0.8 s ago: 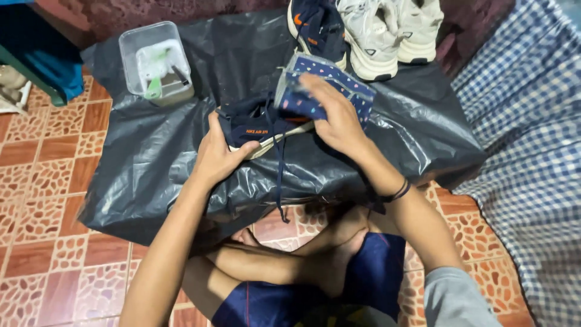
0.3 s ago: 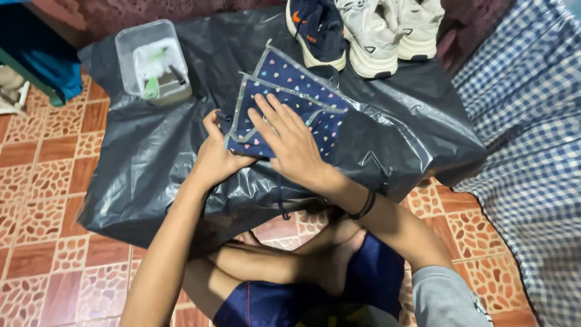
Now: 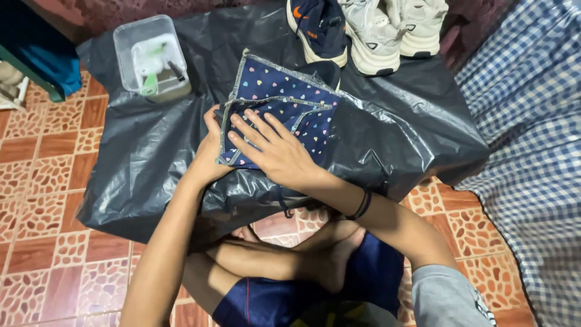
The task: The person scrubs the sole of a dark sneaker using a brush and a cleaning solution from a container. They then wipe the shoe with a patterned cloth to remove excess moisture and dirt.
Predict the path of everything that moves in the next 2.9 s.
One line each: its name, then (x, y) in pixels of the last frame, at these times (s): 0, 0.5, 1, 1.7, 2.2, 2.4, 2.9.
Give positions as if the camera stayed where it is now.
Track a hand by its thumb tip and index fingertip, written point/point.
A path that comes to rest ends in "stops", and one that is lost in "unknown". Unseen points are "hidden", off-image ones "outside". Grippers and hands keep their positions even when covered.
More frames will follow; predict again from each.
navy sneaker with orange logo: (277, 114) (278, 112) (275, 112) (261, 115) (281, 115) (289, 123) (320, 143)
blue heart-patterned cloth: (280, 111) (280, 119) (282, 119) (307, 108) (372, 109) (383, 111) (383, 111)
left hand: (253, 154)/(220, 105) (248, 154)/(216, 90) (232, 124)/(220, 104) (254, 152)/(223, 110) (268, 160)/(242, 113) (292, 165)/(261, 130) (280, 68)/(282, 56)
right hand: (251, 150)/(228, 131) (261, 179)/(235, 145) (254, 160)/(232, 140) (308, 139)/(292, 110) (353, 146)/(358, 97) (312, 181)/(315, 111) (344, 183)/(351, 150)

